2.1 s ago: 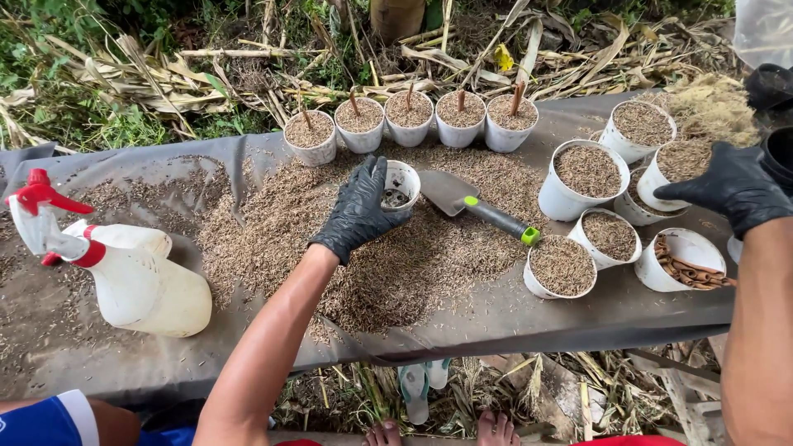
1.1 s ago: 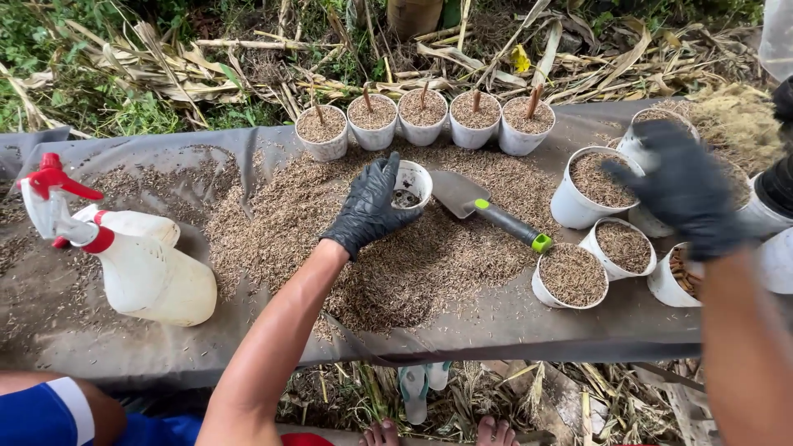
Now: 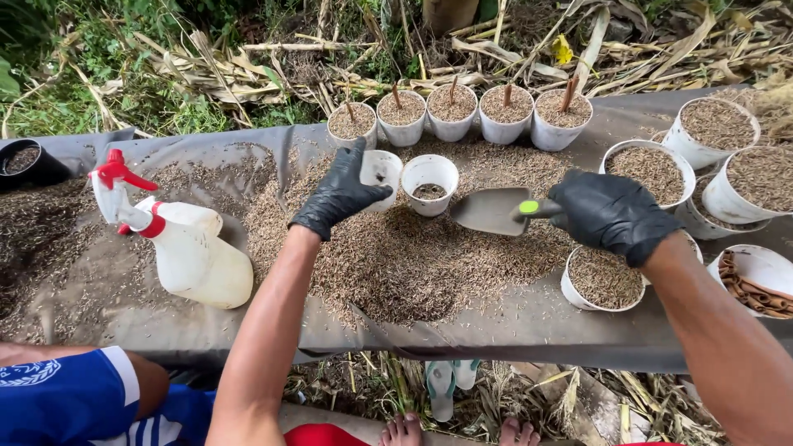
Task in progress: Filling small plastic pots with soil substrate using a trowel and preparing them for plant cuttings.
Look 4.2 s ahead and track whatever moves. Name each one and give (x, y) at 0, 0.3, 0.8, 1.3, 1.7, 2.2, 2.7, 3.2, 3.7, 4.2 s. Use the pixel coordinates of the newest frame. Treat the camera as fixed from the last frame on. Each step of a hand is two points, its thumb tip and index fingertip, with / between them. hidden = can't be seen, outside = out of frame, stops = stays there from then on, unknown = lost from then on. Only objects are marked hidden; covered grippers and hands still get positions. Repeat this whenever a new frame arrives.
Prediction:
garden trowel with black and green handle: (528, 208) (504, 202) (536, 204) (520, 217) (509, 225) (431, 242) (433, 240) (506, 198) (490, 168) (501, 139)
small white plastic pot: (379, 178) (402, 172) (365, 179) (374, 192) (374, 192) (374, 192) (374, 192) (380, 189) (410, 194) (413, 200)
small white plastic pot: (429, 186) (441, 163) (434, 165) stops
left hand: (397, 192)/(366, 137) (426, 186)/(394, 133) (384, 201)/(350, 149) (393, 221)/(354, 173) (377, 254)/(339, 228) (384, 218)/(363, 222) (403, 187)/(399, 189) (400, 212)/(364, 149) (427, 225)/(393, 140) (427, 223)/(387, 142)
right hand: (554, 223)/(564, 208) (520, 211)/(536, 200) (546, 204)/(556, 195) (533, 214)/(546, 208) (520, 212)/(527, 220) (448, 243)/(455, 245) (447, 234)/(451, 243) (527, 206)/(523, 199) (508, 166)/(516, 156) (505, 154)/(528, 152)

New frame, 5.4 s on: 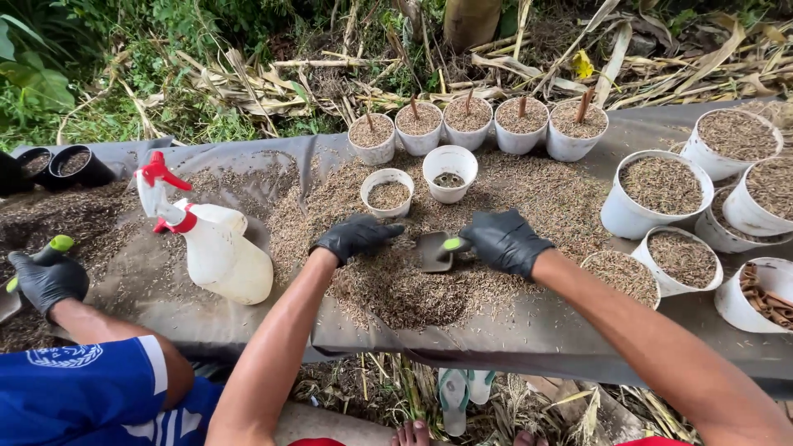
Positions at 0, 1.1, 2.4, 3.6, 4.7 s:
garden trowel with black and green handle: (452, 245) (531, 180) (542, 202) (505, 195) (509, 168)
small white plastic pot: (387, 195) (401, 195) (395, 193) (390, 193) (414, 205)
left hand: (412, 229)/(387, 247) (420, 211)/(384, 158) (412, 214)/(369, 161) (405, 213)/(364, 154) (426, 224)/(392, 163)
right hand: (472, 250)/(473, 254) (548, 177)/(549, 175) (568, 210)/(564, 196) (523, 211)/(519, 197) (533, 175)/(535, 160)

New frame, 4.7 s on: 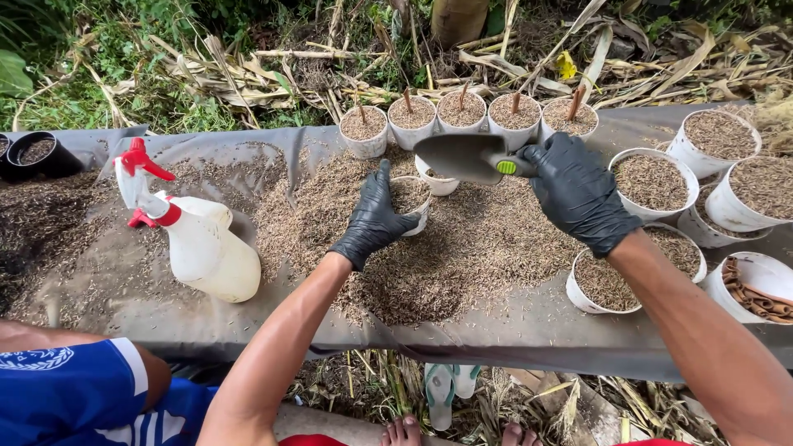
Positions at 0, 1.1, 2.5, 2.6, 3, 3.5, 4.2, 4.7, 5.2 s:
garden trowel with black and green handle: (506, 166) (527, 193) (467, 232) stops
small white plastic pot: (408, 202) (385, 183) (502, 191) (519, 190) (719, 211) (744, 233) (776, 230) (728, 235) (686, 242)
left hand: (420, 221)/(385, 158) (412, 205)/(357, 145) (529, 223)/(486, 147) (527, 231)/(490, 146) (515, 242)/(504, 173) (681, 289)/(640, 239) (693, 296)/(662, 233) (658, 299)/(620, 209) (537, 271)/(525, 208)
right hand: (527, 174)/(530, 159) (541, 193)/(535, 194) (474, 231)/(504, 137) (495, 232)/(522, 135) (684, 240)/(755, 155) (709, 254)/outside (732, 257)/outside (694, 262)/(778, 187) (660, 269)/(721, 196)

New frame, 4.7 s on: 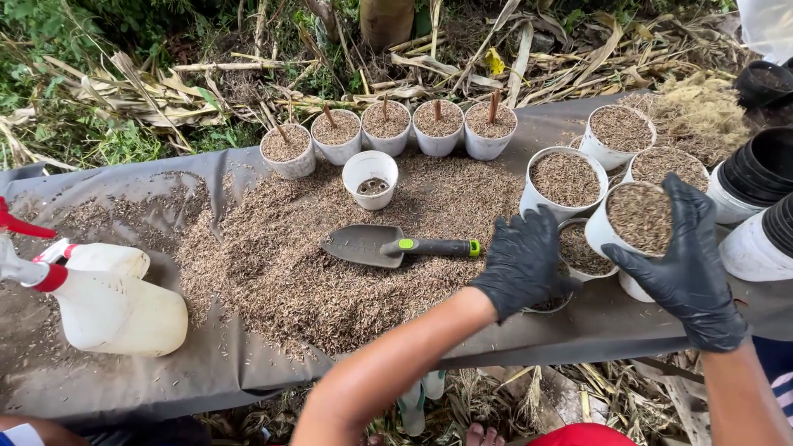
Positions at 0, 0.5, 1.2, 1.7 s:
small white plastic pot: (634, 222) (603, 230) (617, 232) (617, 232)
left hand: (585, 287)/(542, 205) (471, 276)/(454, 214) (432, 282)/(419, 223) (429, 277)/(419, 242)
right hand: (609, 250)/(668, 174) (583, 259)/(626, 185) (526, 322)/(509, 263) (534, 319)/(516, 268)

